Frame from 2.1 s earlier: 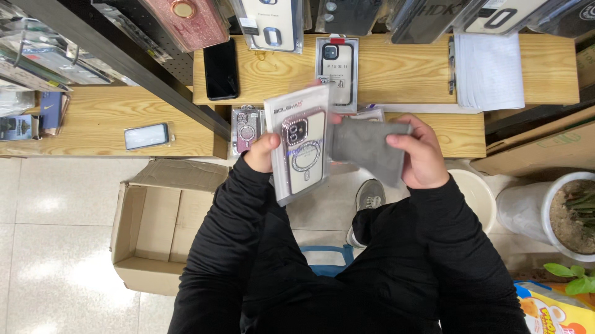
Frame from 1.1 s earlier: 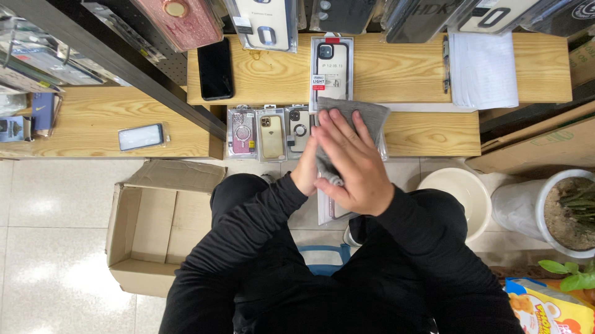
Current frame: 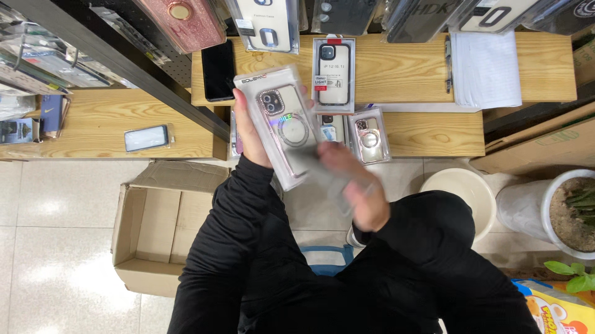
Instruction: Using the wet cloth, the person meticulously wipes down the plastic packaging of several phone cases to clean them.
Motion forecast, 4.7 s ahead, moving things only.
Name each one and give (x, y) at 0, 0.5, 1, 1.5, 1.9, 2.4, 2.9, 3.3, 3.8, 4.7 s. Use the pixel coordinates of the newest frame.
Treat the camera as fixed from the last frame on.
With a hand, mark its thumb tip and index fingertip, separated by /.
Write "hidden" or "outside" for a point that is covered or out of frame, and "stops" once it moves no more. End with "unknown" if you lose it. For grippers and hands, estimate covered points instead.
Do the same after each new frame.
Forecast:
pink-trimmed phone case in clear box: (282, 128) (333, 183) (315, 132) (276, 123) (328, 160) (286, 128) (291, 131) (334, 186) (309, 134) (297, 130)
grey cloth: (327, 174) (345, 128) (316, 170) (350, 162) (350, 129) (318, 172) (354, 156) (347, 128) (314, 169) (339, 192)
left hand: (236, 94)/(290, 81) (326, 128)/(355, 126) (282, 106)/(334, 108) (232, 89)/(278, 77) (305, 119)/(335, 114) (242, 97)/(288, 78) (258, 91)/(283, 78) (319, 122)/(350, 118) (268, 115)/(303, 99) (265, 95)/(289, 90)
right hand: (349, 187)/(323, 160) (330, 176)/(337, 118) (302, 217)/(285, 185) (380, 164)/(364, 148) (333, 169)/(325, 128) (312, 223)/(288, 194) (366, 132)/(360, 123) (323, 176)/(333, 117) (301, 221)/(282, 190) (356, 231)/(330, 189)

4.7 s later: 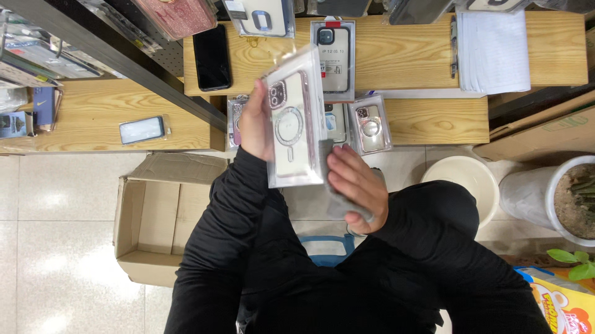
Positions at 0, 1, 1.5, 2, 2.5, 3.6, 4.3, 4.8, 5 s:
pink-trimmed phone case in clear box: (293, 121) (308, 127) (337, 167) (308, 125) (311, 131) (315, 124) (297, 119) (313, 157) (332, 166)
grey cloth: (337, 186) (334, 177) (385, 121) (362, 165) (347, 192) (368, 153) (349, 133) (321, 150) (343, 131)
left hand: (259, 84)/(284, 78) (281, 96)/(299, 101) (323, 115)/(338, 127) (265, 87)/(286, 90) (280, 105)/(298, 110) (272, 94)/(305, 86) (292, 88)/(266, 75) (311, 103)/(313, 89) (318, 132)/(328, 97)
right hand: (354, 226)/(327, 183) (358, 233)/(330, 191) (398, 170)/(382, 118) (396, 180)/(362, 145) (360, 236)/(333, 196) (386, 130)/(376, 128) (374, 143)/(363, 117) (327, 201)/(310, 163) (350, 182)/(335, 140)

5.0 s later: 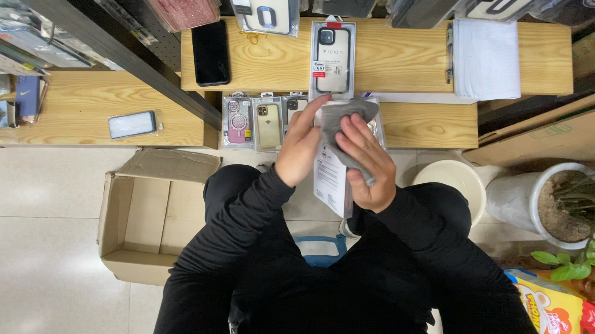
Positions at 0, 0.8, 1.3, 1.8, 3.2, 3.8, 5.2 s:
pink-trimmed phone case in clear box: (332, 165) (312, 122) (335, 163) (347, 173) (353, 148) (358, 143) (344, 135)
grey cloth: (346, 130) (352, 151) (347, 138) (368, 127) (378, 140) (380, 136) (373, 127)
left hand: (319, 131)/(329, 96) (320, 104)/(291, 82) (336, 132)/(333, 103) (367, 167)/(347, 112) (368, 179)/(353, 119) (350, 169)/(353, 108) (341, 166)/(341, 98)
right hand: (352, 181)/(337, 139) (372, 199)/(347, 160) (363, 180)/(342, 149) (379, 158)/(366, 124) (414, 174)/(383, 131) (412, 150)/(381, 108) (363, 156)/(374, 110)

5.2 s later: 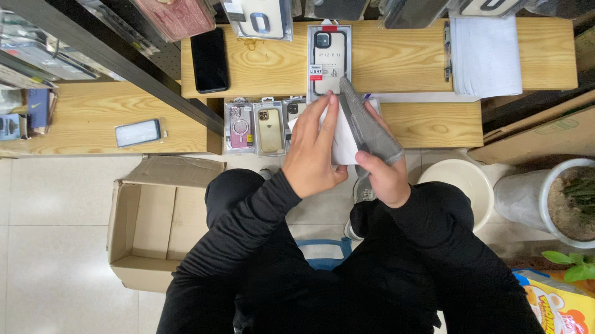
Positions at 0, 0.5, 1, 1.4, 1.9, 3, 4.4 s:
pink-trimmed phone case in clear box: (340, 137) (331, 130) (349, 149) (344, 157) (351, 160) (295, 116) (281, 104)
grey cloth: (369, 128) (353, 131) (369, 130) (379, 134) (377, 139) (350, 130) (347, 151)
left hand: (339, 168)/(335, 100) (351, 160)/(315, 92) (359, 175)/(345, 112) (357, 200)/(358, 127) (366, 201)/(363, 125) (338, 129)/(307, 96) (315, 123)/(280, 74)
right hand: (359, 158)/(370, 111) (363, 151)/(355, 120) (378, 144)/(366, 114) (402, 143)/(374, 121) (390, 150)/(374, 117) (365, 152)/(352, 123) (381, 142)/(367, 133)

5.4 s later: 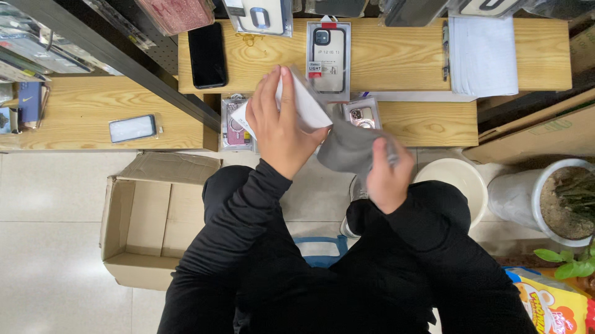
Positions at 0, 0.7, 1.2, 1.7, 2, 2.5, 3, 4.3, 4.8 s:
pink-trimmed phone case in clear box: (290, 104) (354, 163) (359, 159) (288, 130) (305, 138) (288, 111) (305, 128) (278, 117) (303, 121)
grey cloth: (351, 147) (379, 135) (382, 124) (339, 123) (350, 118) (356, 145) (368, 134) (336, 134) (374, 130)
left hand: (322, 125)/(285, 73) (365, 200)/(361, 126) (366, 210)/(365, 124) (344, 152)/(318, 92) (347, 162)/(342, 109) (329, 130)/(287, 77) (348, 152)/(328, 95) (320, 133)/(289, 79) (351, 147)/(308, 89)
right hand: (382, 149)/(370, 148) (411, 148)/(374, 115) (410, 129)/(379, 105) (338, 162)/(334, 129) (349, 149)/(346, 116) (379, 137)/(382, 160) (392, 126)/(366, 121) (340, 170)/(329, 141) (406, 119)/(400, 118)

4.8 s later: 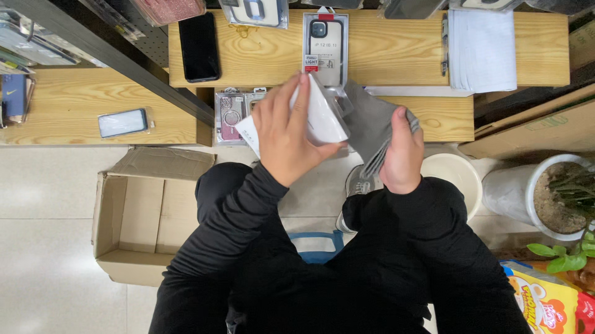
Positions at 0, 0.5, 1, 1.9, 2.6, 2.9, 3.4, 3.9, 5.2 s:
pink-trimmed phone case in clear box: (299, 116) (298, 121) (322, 138) (301, 124) (311, 132) (258, 101) (281, 108) (274, 112) (293, 132)
grey cloth: (372, 125) (349, 117) (374, 116) (360, 134) (313, 151) (309, 156) (309, 146) (313, 140) (362, 144)
left hand: (349, 143)/(304, 83) (345, 145)/(313, 86) (366, 172)/(346, 108) (328, 121)/(281, 76) (269, 99)/(325, 93) (194, 80)/(255, 55) (235, 91)/(258, 71) (218, 94)/(243, 83) (222, 177)/(213, 99)
right hand: (404, 114)/(398, 113) (354, 142)/(345, 120) (407, 114)/(369, 103) (404, 125)/(380, 121) (298, 208)/(281, 170) (314, 192)/(296, 169) (298, 210)/(290, 165) (292, 203)/(297, 156) (381, 147)/(360, 130)

